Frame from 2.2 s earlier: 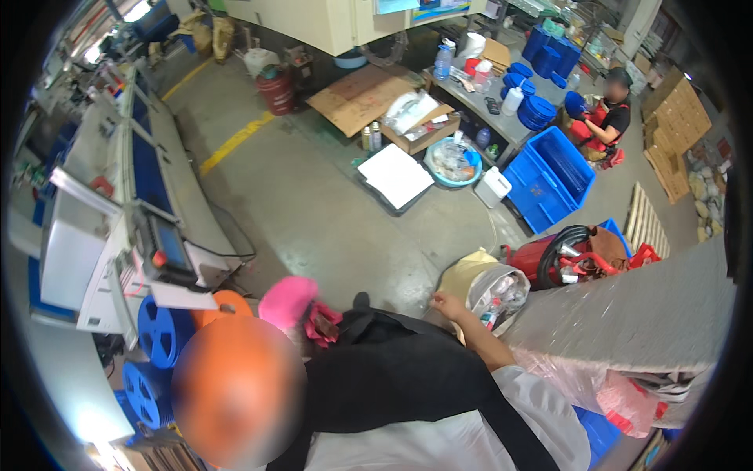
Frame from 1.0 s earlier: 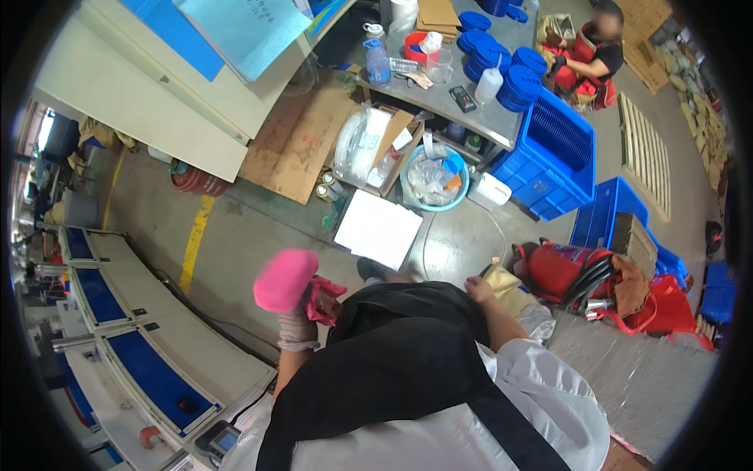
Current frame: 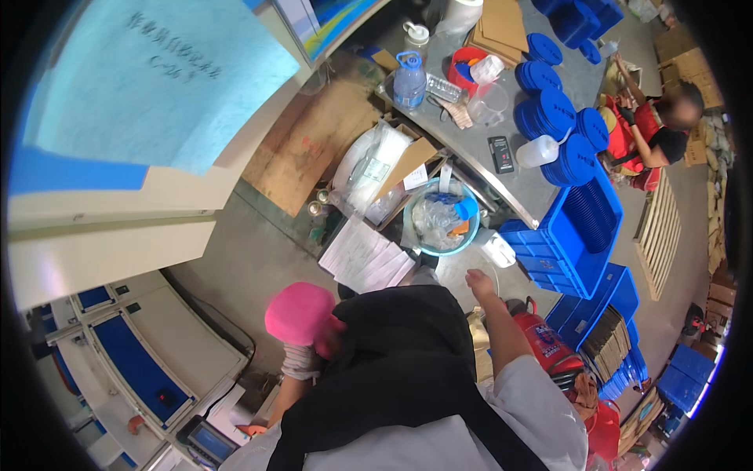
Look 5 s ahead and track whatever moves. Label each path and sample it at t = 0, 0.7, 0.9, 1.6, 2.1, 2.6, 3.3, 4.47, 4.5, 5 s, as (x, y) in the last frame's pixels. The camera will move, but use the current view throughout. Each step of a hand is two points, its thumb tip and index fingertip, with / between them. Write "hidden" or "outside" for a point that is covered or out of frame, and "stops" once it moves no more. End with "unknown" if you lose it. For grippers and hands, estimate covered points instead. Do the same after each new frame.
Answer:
pink cloth-wrapped pad with brown handle: (302, 316) (313, 315) (311, 326) (313, 332) (326, 307) (394, 280) (332, 336) (425, 429) (427, 430) (435, 405)
white zip tie: hidden hidden hidden hidden (400, 279) (440, 287) (379, 367) (477, 427) (480, 426) hidden
left hand: (313, 312)/(328, 314) (329, 319)/(332, 320) (328, 333)/(329, 330) (329, 336)/(331, 334) (336, 312)/(349, 326) (393, 278)/(406, 286) (342, 350)/(357, 335) (439, 436)/(461, 411) (440, 438)/(465, 410) (449, 414)/(469, 388)
right hand: (463, 278)/(466, 273) (353, 223)/(356, 214) (344, 214)/(345, 201) (344, 214)/(342, 212) (412, 278)/(408, 276) (450, 290)/(447, 289) (390, 373)/(383, 361) (488, 429)/(485, 425) (482, 427)/(479, 424) (454, 427)/(456, 422)

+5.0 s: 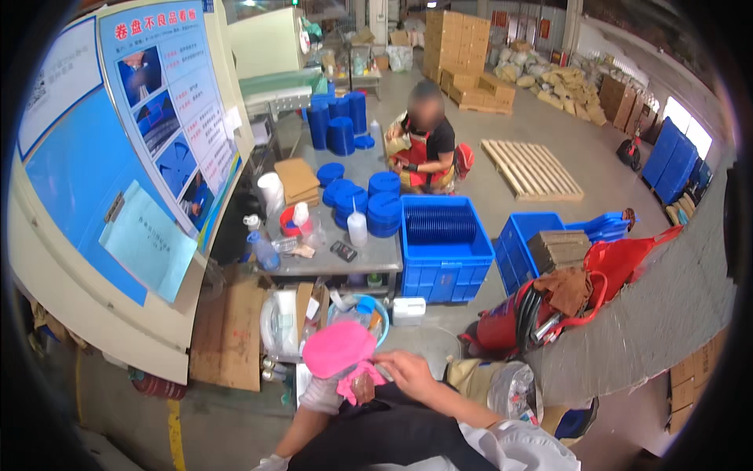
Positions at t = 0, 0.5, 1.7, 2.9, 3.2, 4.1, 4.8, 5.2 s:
pink cloth-wrapped pad with brown handle: (341, 352) (355, 362) (340, 360) (355, 371) (354, 364) (365, 349) (371, 347) (371, 350)
white zip tie: hidden hidden (385, 366) (409, 348) (400, 356) (333, 329) (353, 329) (360, 327)
left hand: (352, 348)/(354, 329) (366, 353)/(371, 340) (342, 371)/(352, 350) (365, 379)/(360, 351) (369, 372)/(361, 344) (374, 382)/(376, 372) (378, 369)/(344, 337) (374, 375)/(340, 336)
right hand: (381, 364)/(376, 358) (383, 384)/(373, 380) (384, 363)/(380, 357) (399, 349)/(394, 348) (394, 356)/(391, 351) (376, 382)/(374, 378) (373, 368)/(380, 363) (373, 373)/(378, 369)

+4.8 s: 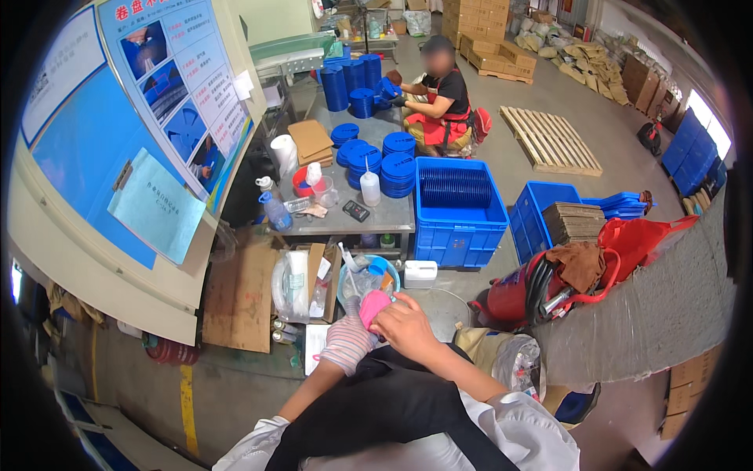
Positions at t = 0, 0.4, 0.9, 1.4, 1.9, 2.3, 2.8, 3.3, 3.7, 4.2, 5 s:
pink cloth-wrapped pad with brown handle: (374, 307) (374, 310) (377, 311) (378, 307) (372, 305) (381, 306) (379, 300) (380, 304) (379, 302) (379, 299) (316, 290)
white zip tie: (355, 286) (362, 285) (374, 289) (366, 285) (390, 325) (394, 295) (382, 303) (385, 307) (385, 309) (388, 308) (398, 319)
left hand: (380, 331)/(348, 296) (376, 336)/(344, 295) (385, 334)/(364, 305) (388, 326)/(359, 296) (379, 325)/(347, 290) (382, 323)/(356, 297) (373, 324)/(361, 296) (377, 328)/(366, 300) (368, 326)/(366, 294) (372, 324)/(372, 291) (315, 300)/(315, 281)
right hand: (373, 327)/(380, 323) (374, 333)/(378, 329) (380, 327)/(381, 326) (399, 296)/(396, 303) (418, 300)/(414, 306) (396, 301)/(392, 291) (387, 309)/(389, 279) (391, 314)/(393, 280) (391, 314)/(393, 279) (391, 311)/(393, 288) (465, 299)/(448, 315)

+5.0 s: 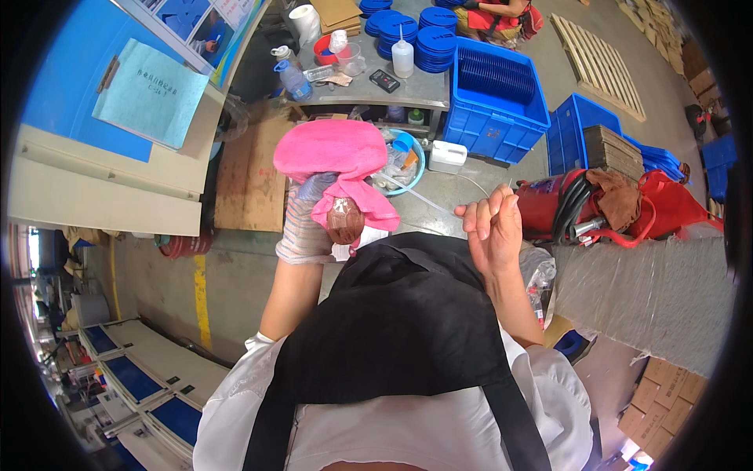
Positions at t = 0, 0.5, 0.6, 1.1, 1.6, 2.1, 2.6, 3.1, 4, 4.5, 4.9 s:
pink cloth-wrapped pad with brown handle: (333, 159) (325, 163) (329, 165) (341, 172) (373, 167) (408, 177) (402, 182) (409, 181) stops
white zip tie: (433, 205) (448, 222) (434, 206) (410, 201) (418, 211) (415, 196) (421, 190) (407, 190) (402, 189) stops
left hand: (330, 171)/(332, 149) (316, 177)/(332, 160) (320, 176)/(337, 160) (346, 189)/(334, 160) (389, 192)/(357, 149) (412, 210)/(384, 160) (403, 205)/(379, 164) (399, 211)/(391, 170) (398, 210)/(385, 170) (400, 208)/(388, 169) (398, 203)/(387, 167)
right hand: (518, 196)/(494, 210) (517, 188)/(467, 199) (470, 193)/(444, 190) (421, 209)/(418, 205) (454, 219)/(437, 210) (411, 212)/(413, 207) (424, 210)/(423, 216) (415, 211)/(416, 212) (414, 209)/(414, 208) (413, 206)/(416, 210) (412, 204)/(415, 195)

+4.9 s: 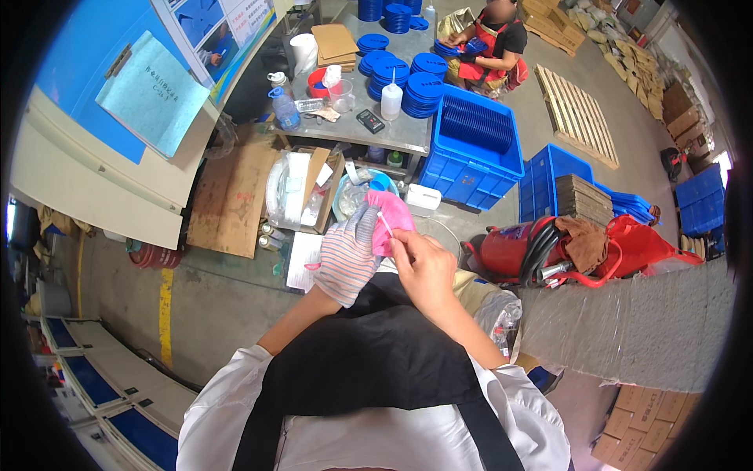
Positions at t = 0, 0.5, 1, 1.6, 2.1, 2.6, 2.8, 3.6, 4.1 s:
pink cloth-wrapped pad with brown handle: (392, 218) (395, 218) (390, 225) (392, 237) (396, 242) (388, 216) (400, 226) (435, 177) (434, 221)
white zip tie: (386, 225) (391, 230) (392, 236) (399, 226) (409, 240) (398, 238) (419, 218) (462, 172) (452, 213)
left hand: (380, 241)/(374, 207) (383, 250)/(381, 214) (375, 252)/(382, 222) (370, 257)/(378, 226) (382, 257)/(381, 223) (389, 246)/(377, 216) (401, 248)/(380, 206) (436, 201)/(412, 159) (431, 241)/(417, 201)
right hand: (395, 243)/(398, 236) (397, 246)/(402, 242) (401, 238)/(410, 224) (399, 222)/(403, 222) (421, 212)/(420, 215) (403, 223)/(402, 225) (442, 204)/(442, 205) (492, 158)/(490, 161) (477, 183)/(476, 186)

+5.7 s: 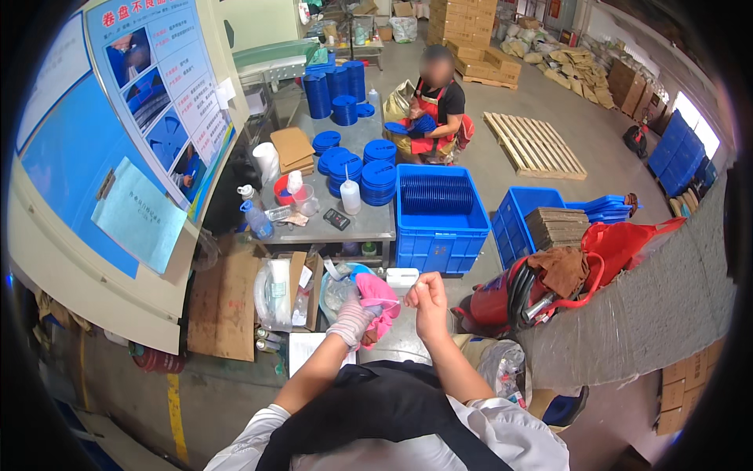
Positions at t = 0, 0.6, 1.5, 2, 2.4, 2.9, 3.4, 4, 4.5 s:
pink cloth-wrapped pad with brown handle: (378, 300) (365, 278) (362, 287) (365, 283) (355, 274) (357, 284) (361, 289) (363, 282) (347, 281)
white zip tie: (386, 301) (386, 297) (384, 305) (373, 328) (380, 303) (387, 296) (386, 297) hidden hidden
left hand: (380, 307)/(362, 285) (373, 293)/(351, 269) (377, 302)/(348, 277) (375, 299)/(349, 277) (378, 296)/(337, 266) (371, 297)/(347, 271) (359, 294)/(363, 281) (364, 292)/(362, 275) (364, 302)/(359, 286)
right hand: (420, 282)/(421, 285) (397, 311)/(401, 300) (390, 307)/(396, 311) (375, 313)/(379, 320) (388, 305)/(397, 308) (396, 296)/(406, 297) (390, 299)/(395, 295) (377, 306)/(380, 293) (372, 316)/(376, 293)

